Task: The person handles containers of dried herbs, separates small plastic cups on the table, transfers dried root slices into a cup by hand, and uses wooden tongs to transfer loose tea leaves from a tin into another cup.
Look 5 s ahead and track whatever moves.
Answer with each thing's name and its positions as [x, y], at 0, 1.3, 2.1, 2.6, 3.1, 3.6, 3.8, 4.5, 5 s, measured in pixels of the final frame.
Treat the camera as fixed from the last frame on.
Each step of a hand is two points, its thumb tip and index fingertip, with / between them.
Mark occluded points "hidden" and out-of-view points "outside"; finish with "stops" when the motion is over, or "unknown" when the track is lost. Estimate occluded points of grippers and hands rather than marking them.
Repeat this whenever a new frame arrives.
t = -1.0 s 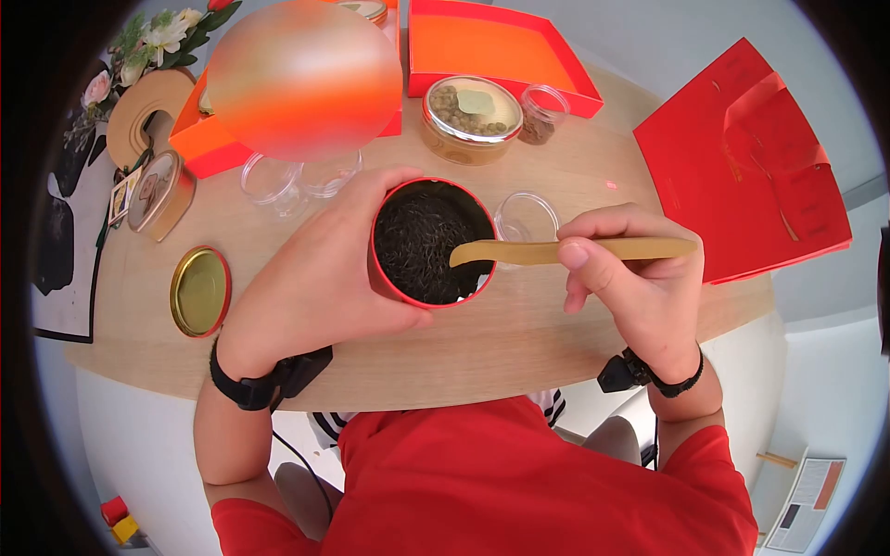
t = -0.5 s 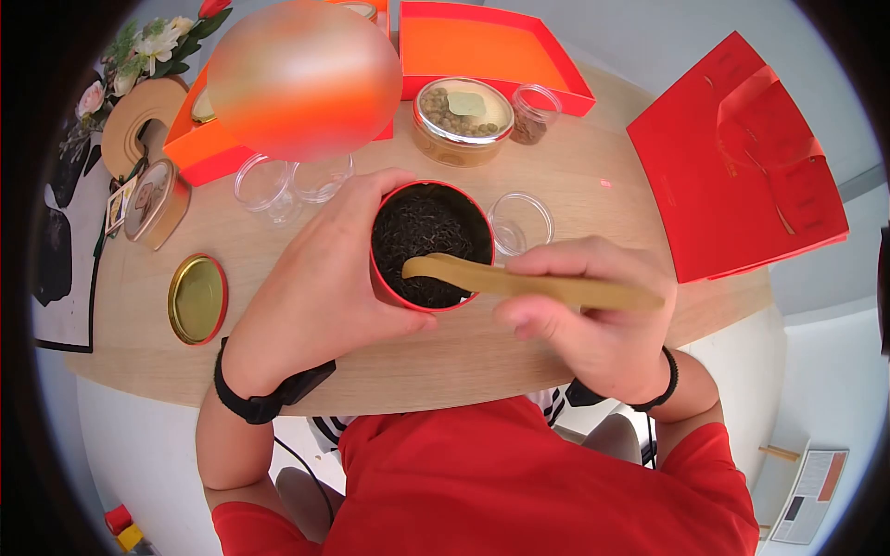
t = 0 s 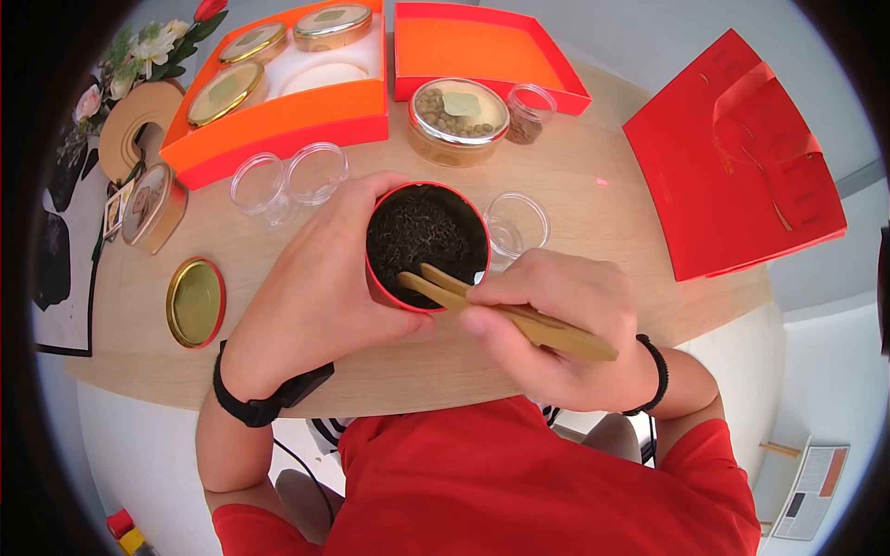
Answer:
wooden tongs: [509, 316] [583, 209] [608, 237] [559, 283] [548, 253] [562, 270] [533, 295] [563, 252] [548, 255]
pinch of dark tea leaves: hidden [495, 212] [504, 233] stops
left hand: [421, 316]/[407, 182] [423, 311]/[404, 180] [413, 320]/[408, 181] [409, 326]/[417, 179] [408, 329]/[415, 180] [411, 326]/[426, 180] stops
right hand: [466, 322]/[478, 298] [611, 186]/[591, 179] [601, 232]/[600, 233] [548, 299]/[545, 270] [534, 271]/[529, 236] [562, 296]/[549, 264] [531, 330]/[515, 296] [572, 257]/[556, 239] [556, 244]/[544, 235]

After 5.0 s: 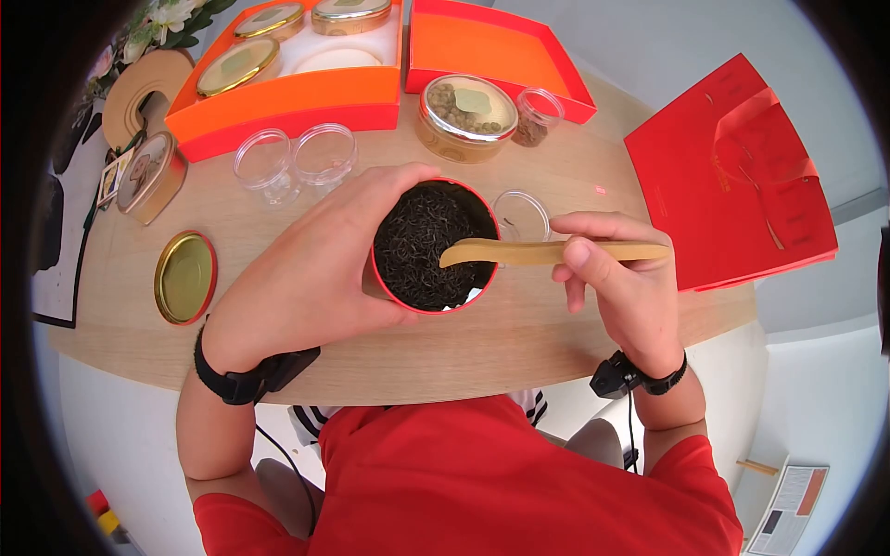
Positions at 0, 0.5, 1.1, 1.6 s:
wooden tongs: [553, 253] [557, 279] [548, 298] [552, 296]
right hand: [562, 243]/[550, 234] [550, 284]/[550, 262] [507, 305]/[513, 279] [510, 294]/[514, 273]

